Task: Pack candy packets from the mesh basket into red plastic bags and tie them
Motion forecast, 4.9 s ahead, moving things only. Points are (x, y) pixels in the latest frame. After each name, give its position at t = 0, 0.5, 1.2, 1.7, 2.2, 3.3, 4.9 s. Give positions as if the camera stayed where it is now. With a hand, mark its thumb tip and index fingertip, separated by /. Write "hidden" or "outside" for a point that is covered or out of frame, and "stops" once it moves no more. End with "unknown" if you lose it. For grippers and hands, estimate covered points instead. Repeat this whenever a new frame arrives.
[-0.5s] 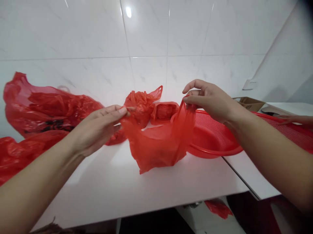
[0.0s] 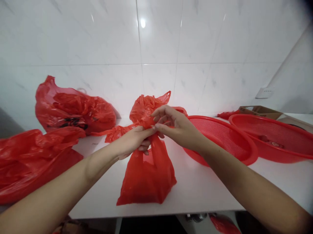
red plastic bag: (147, 174) (147, 165) (148, 170) (149, 167) (150, 165) (148, 165) (116, 140)
left hand: (160, 128)/(155, 142) (152, 152)/(157, 154) (124, 155)/(123, 163) (144, 148)/(142, 153) (138, 157)/(142, 155) (138, 153)/(141, 145) (152, 175)/(148, 158)
right hand: (154, 128)/(152, 122) (158, 138)/(153, 137) (167, 152)/(171, 162) (155, 158)/(156, 155) (161, 154)/(161, 154) (164, 148)/(170, 154) (238, 141)/(235, 137)

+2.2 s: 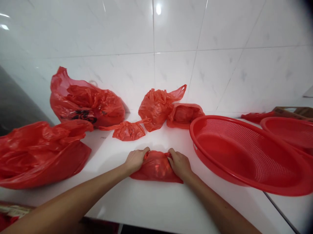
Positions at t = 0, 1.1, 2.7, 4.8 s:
red plastic bag: (156, 167) (154, 167) (123, 136) (123, 136)
left hand: (145, 158)/(149, 156) (144, 155)/(149, 146) (159, 179)/(155, 159) (175, 141)/(176, 138)
right hand: (170, 157)/(170, 157) (174, 152)/(181, 160) (299, 167)/(293, 159) (287, 197)/(269, 167)

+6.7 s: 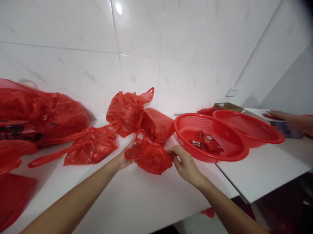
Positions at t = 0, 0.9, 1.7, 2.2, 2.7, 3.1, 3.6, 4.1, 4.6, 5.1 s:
red plastic bag: (152, 157) (142, 176) (142, 189) (150, 177) (147, 178) (163, 180) (167, 181) (167, 183) (162, 184) (167, 184)
dark red candy packet with white logo: (196, 144) (196, 144) (196, 144) (196, 144) (194, 141) (179, 145) (160, 174) stops
red and orange candy packet: (211, 142) (211, 142) (211, 142) (211, 142) (211, 142) (211, 142) (211, 142) (207, 141) (162, 175) (171, 185)
left hand: (134, 135)/(145, 145) (138, 160)/(139, 169) (126, 178)/(134, 177) (122, 175)/(133, 167) (115, 186)/(126, 173) (130, 181)/(137, 162) (134, 192)/(144, 163) (136, 188)/(140, 164) (139, 185)/(136, 159) (139, 188)/(136, 160)
right hand: (176, 157)/(168, 154) (155, 177)/(150, 180) (157, 198)/(162, 194) (191, 162)/(183, 157) (198, 146)/(195, 148) (180, 143)/(174, 139) (190, 130)/(186, 126) (207, 141)/(202, 139) (171, 174)/(162, 171) (195, 129)/(191, 121)

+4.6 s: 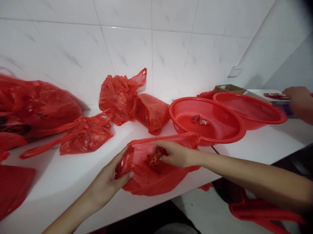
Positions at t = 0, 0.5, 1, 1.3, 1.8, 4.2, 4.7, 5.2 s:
red plastic bag: (156, 168) (161, 168) (160, 166) (161, 166) (161, 175) (118, 172) (120, 182) (133, 163)
red and orange candy packet: (156, 159) (165, 168) (165, 168) (165, 168) (165, 168) hidden hidden hidden
small red candy packets: (201, 121) (201, 121) (198, 119) (176, 125) (151, 177) hidden hidden hidden
left hand: (133, 169)/(130, 145) (132, 172)/(129, 146) (132, 168)/(128, 143) (134, 169)/(129, 143) (132, 173)/(127, 146) (116, 126)/(116, 92) (122, 117)/(127, 135) (124, 146)/(130, 147)
right hand: (165, 158)/(156, 156) (191, 113)/(188, 105) (196, 113)/(198, 117) (178, 123)/(176, 121) (159, 153)/(150, 140) (136, 94)/(125, 80) (132, 125)/(127, 119) (132, 124)/(120, 125)

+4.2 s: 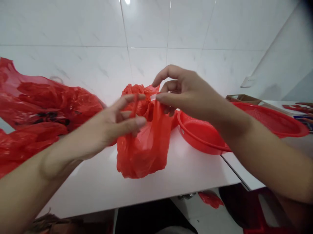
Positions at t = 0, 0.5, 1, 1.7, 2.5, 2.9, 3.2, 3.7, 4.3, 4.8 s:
red plastic bag: (144, 148) (139, 161) (149, 150) (149, 154) (149, 154) (151, 148) stops
left hand: (146, 118)/(144, 97) (145, 115)/(147, 128) (142, 138)/(146, 140) (133, 139)/(137, 142) (139, 138)/(137, 144) (138, 141)/(139, 141) (139, 140)/(138, 142) stops
right hand: (159, 99)/(154, 91) (151, 121)/(149, 116) (149, 122)/(141, 122) (160, 132)/(160, 138) (156, 138)/(153, 138) (159, 134)/(159, 135) (163, 132)/(160, 135) (154, 141)/(154, 137) (154, 141)/(155, 138) (161, 134)/(166, 142)

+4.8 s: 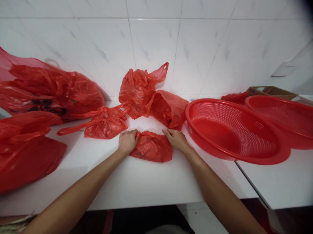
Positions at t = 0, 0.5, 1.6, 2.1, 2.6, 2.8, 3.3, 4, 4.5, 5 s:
red plastic bag: (152, 147) (142, 147) (101, 145) (91, 142) (96, 136) (95, 136) (100, 131) (105, 129) stops
red mesh basket: (283, 120) (283, 120) (283, 120) (283, 120) (283, 120) (283, 120) (283, 120) (283, 120) outside outside
left hand: (138, 133)/(137, 135) (126, 131)/(121, 138) (103, 138)/(101, 138) (96, 136)/(102, 123) (103, 129)/(105, 125) (99, 126)/(104, 122) (107, 124)/(117, 115) (162, 135)/(167, 128) (163, 139)/(168, 132) (163, 139)/(168, 132)
right hand: (163, 130)/(169, 140) (163, 138)/(176, 142) (164, 128)/(164, 134) (159, 132)/(162, 137) (158, 134)/(161, 138) (157, 134)/(160, 139) (163, 131)/(165, 123) (304, 117)/(298, 110) (294, 142)/(293, 139) (286, 144)/(284, 134)

